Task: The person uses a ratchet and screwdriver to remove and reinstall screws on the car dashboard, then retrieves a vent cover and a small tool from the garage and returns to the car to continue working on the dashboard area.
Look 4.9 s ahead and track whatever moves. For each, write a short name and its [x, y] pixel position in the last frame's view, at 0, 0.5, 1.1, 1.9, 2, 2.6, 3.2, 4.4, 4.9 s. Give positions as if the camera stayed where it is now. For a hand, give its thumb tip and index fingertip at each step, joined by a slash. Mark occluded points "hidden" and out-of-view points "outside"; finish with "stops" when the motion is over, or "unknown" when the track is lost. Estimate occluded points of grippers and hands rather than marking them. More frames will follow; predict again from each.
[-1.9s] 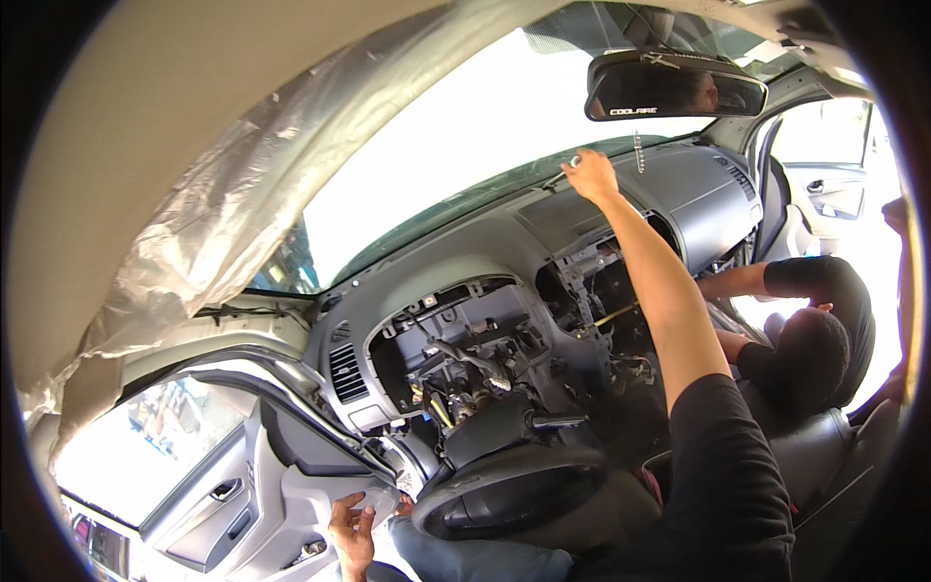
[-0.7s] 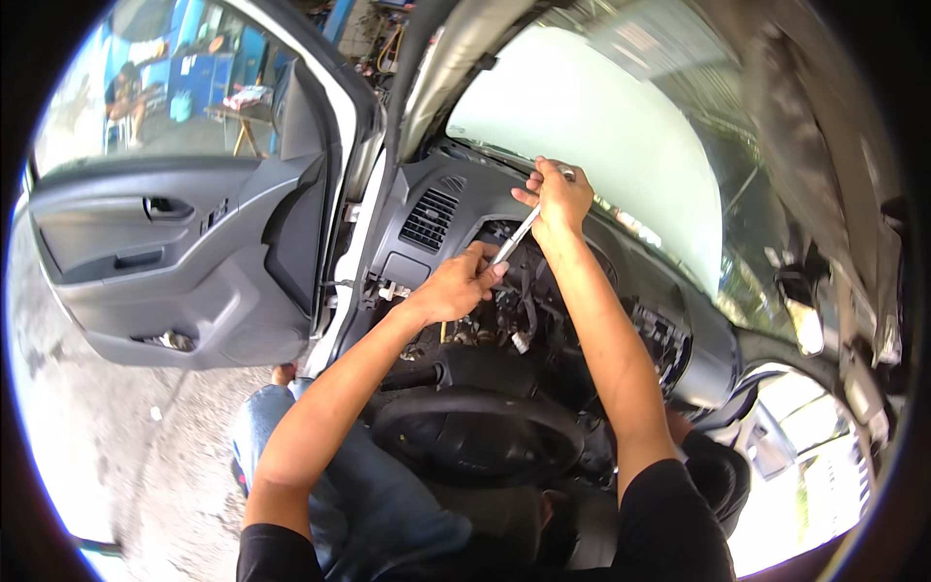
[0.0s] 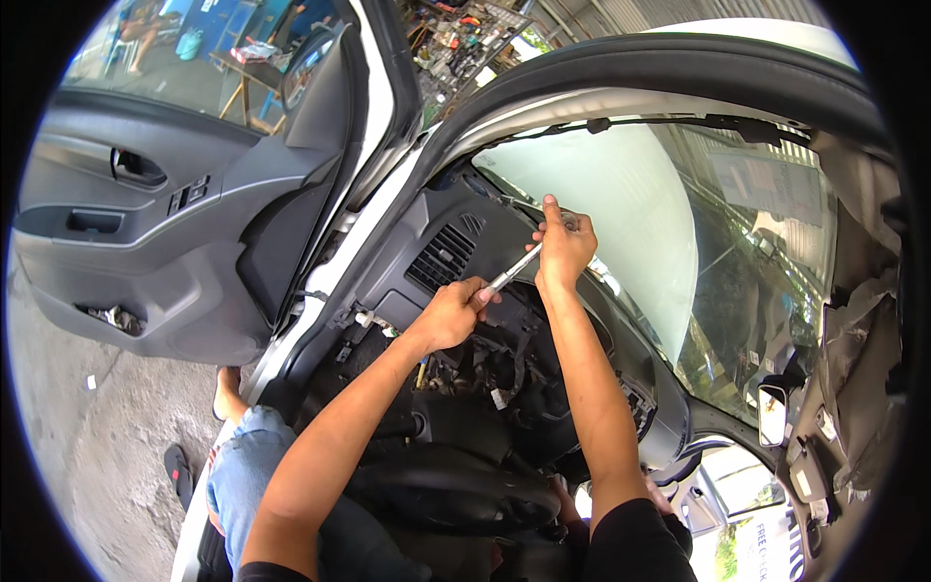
chrome ratchet wrench with extension: [524, 262] [521, 254] [510, 211] [521, 249] [521, 248] [514, 215] [537, 253] [528, 231] [547, 260]
left hand: [489, 288]/[491, 303] [484, 283]/[486, 298] [461, 187]/[458, 196] [496, 268]/[482, 298] [493, 261]/[479, 291] [472, 221]/[454, 226] [524, 285]/[517, 311] [506, 256]/[488, 267] [531, 284]/[511, 304]
right hand: [550, 197]/[553, 213] [542, 192]/[545, 213] [539, 222]/[539, 222] [538, 217]/[539, 210] [538, 220]/[541, 212] [553, 208]/[538, 206] [563, 203]/[545, 202] [572, 178]/[569, 192] [531, 178]/[536, 201]

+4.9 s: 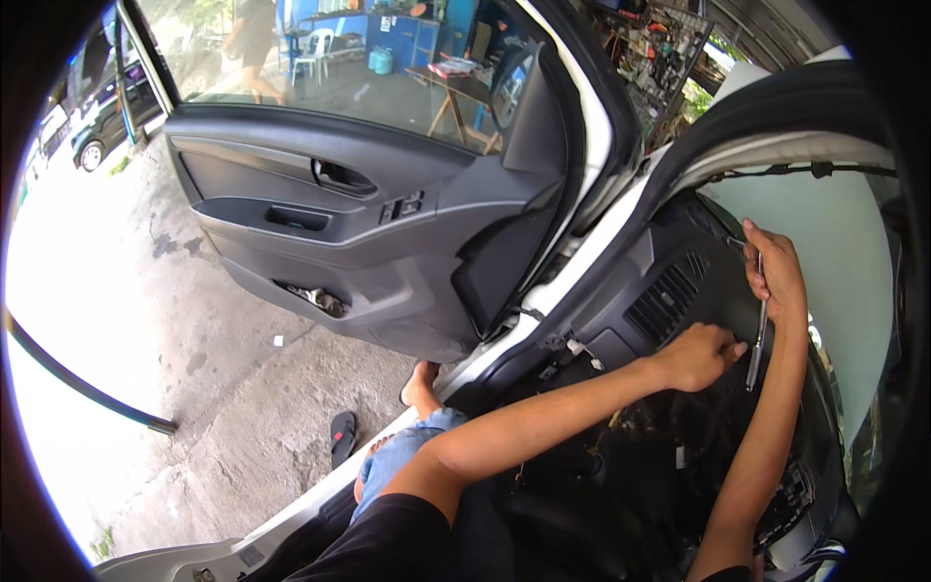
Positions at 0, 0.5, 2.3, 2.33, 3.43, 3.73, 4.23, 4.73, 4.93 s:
chrome ratchet wrench with extension: [762, 317] [756, 299] [785, 380] [777, 402] [483, 367] hidden hidden hidden hidden
left hand: [742, 343]/[720, 361] [737, 318]/[731, 342] [686, 503]/[712, 468] [681, 549]/[718, 523] [399, 422]/[396, 383] [386, 419]/[393, 369] [381, 434]/[398, 376] [400, 467]/[409, 395] [401, 403]/[413, 359]
right hand: [753, 217]/[757, 246] [776, 220]/[771, 249] [821, 279]/[812, 320] [825, 292]/[813, 336] [445, 358]/[457, 361] [462, 408]/[471, 405] [458, 433]/[465, 436] [458, 434]/[463, 440] [462, 410]/[464, 419]

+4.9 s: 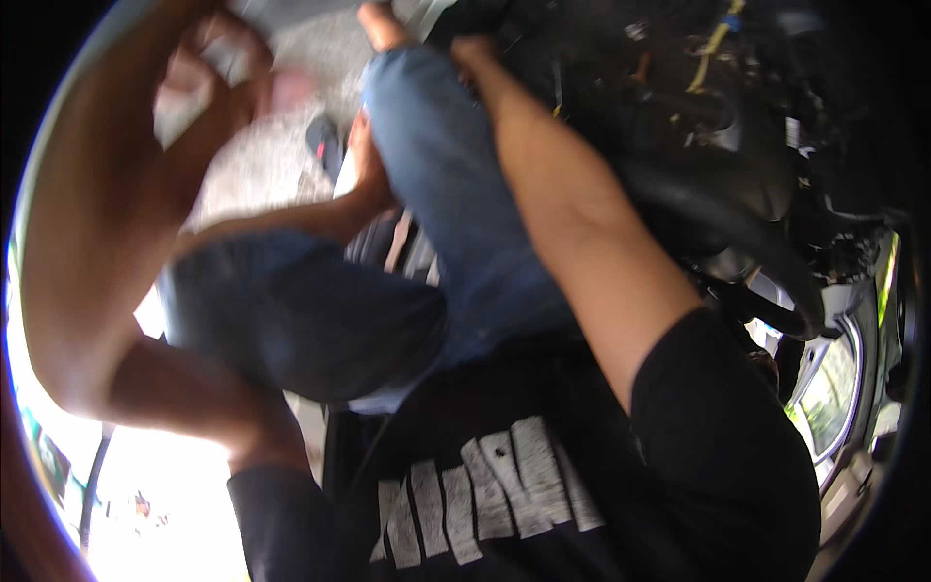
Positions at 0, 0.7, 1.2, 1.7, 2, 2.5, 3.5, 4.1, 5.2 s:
yellow and black screwdriver: [557, 106] [557, 106] [557, 106] [557, 106] [557, 106] [557, 106] [537, 5] [604, 34] [601, 8]
left hand: [321, 53]/outside [523, 344]/[535, 322] [500, 317]/[526, 300] [533, 321]/[534, 297] [516, 328]/[501, 310] [246, 286]/[294, 278] outside outside outside
right hand: [451, 48]/[458, 58] [544, 384]/[541, 380] [554, 395]/[548, 387] [496, 186]/[500, 169] [431, 13]/[441, 22] [508, 97]/[526, 96] [492, 3]/[499, 10] [535, 49]/[556, 37] [574, 34]/[587, 33]

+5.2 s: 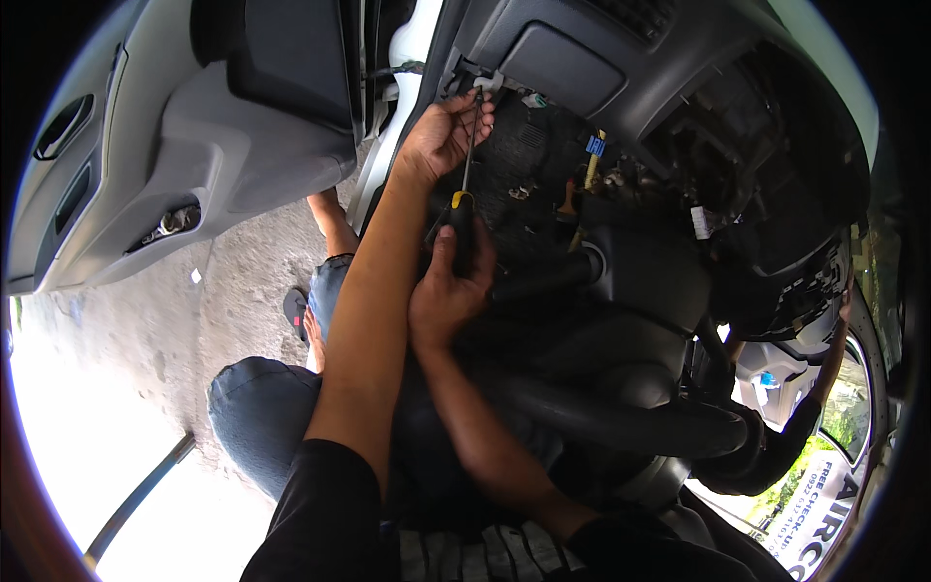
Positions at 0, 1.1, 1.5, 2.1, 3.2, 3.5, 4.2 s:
yellow and black screwdriver: [463, 198] [499, 161] [501, 158] [491, 166] [462, 179] [454, 195] [445, 181]
left hand: [466, 91]/[483, 95] [478, 81]/[489, 84] [480, 80]/[497, 81] [477, 82]/[488, 86] [484, 108]/[499, 121] [482, 104]/[493, 114] [476, 97]/[481, 95]
right hand: [448, 229]/[469, 215] [482, 192]/[500, 166] [482, 195]/[501, 164] [471, 202]/[494, 167] [455, 196]/[455, 184] [465, 199]/[445, 183] [465, 199]/[423, 210]

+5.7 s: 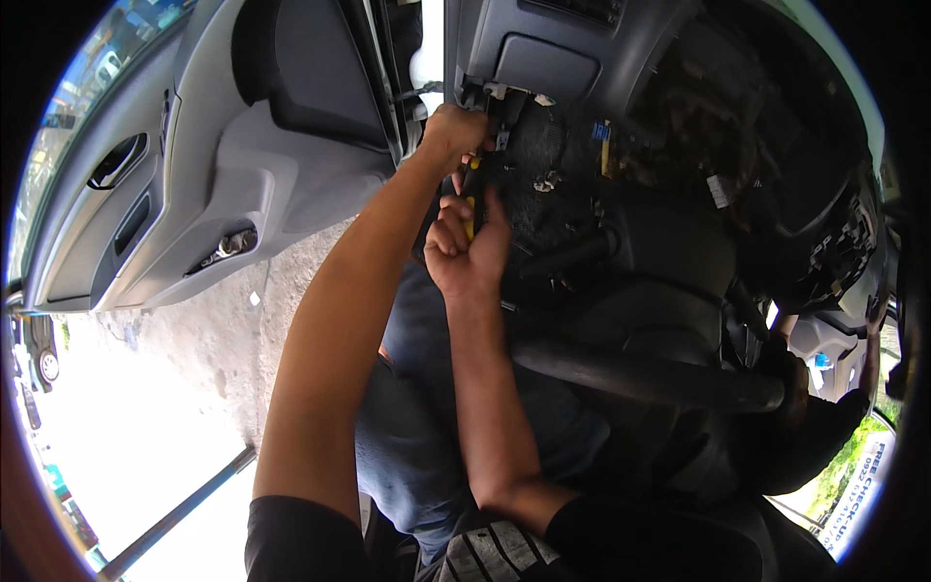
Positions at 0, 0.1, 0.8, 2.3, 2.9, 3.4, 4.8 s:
left hand: [485, 128]/[485, 143] [488, 129]/[485, 143] [493, 126]/[483, 144] [494, 141]/[487, 137] [505, 135]/[502, 124] [501, 132]/[490, 125] [511, 115]/[492, 124]
right hand: [486, 189]/[459, 179] [487, 187]/[457, 177] [484, 196]/[464, 195] [487, 198]/[470, 164] [488, 201]/[465, 168] [483, 191]/[462, 169] [482, 191]/[468, 179]

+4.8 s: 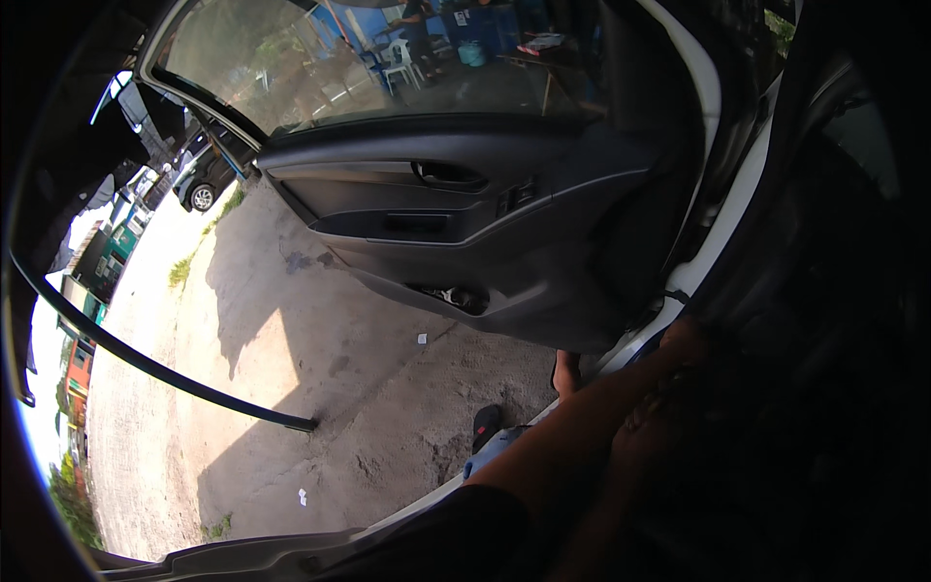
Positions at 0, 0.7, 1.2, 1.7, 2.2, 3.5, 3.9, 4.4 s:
left hand: [715, 345]/[698, 345] [711, 370]/[714, 347] [721, 359]/[712, 352] [717, 366]/[702, 356] [707, 364]/[701, 357] [699, 356]/[696, 347] [699, 359]/[696, 349] [703, 370]/[693, 356]
right hand: [671, 397]/[666, 382] [651, 399]/[662, 391] [645, 404]/[657, 396] [643, 407]/[654, 400] [640, 406]/[651, 400] [640, 400]/[650, 395] [639, 402]/[653, 399] [642, 382]/[652, 377]

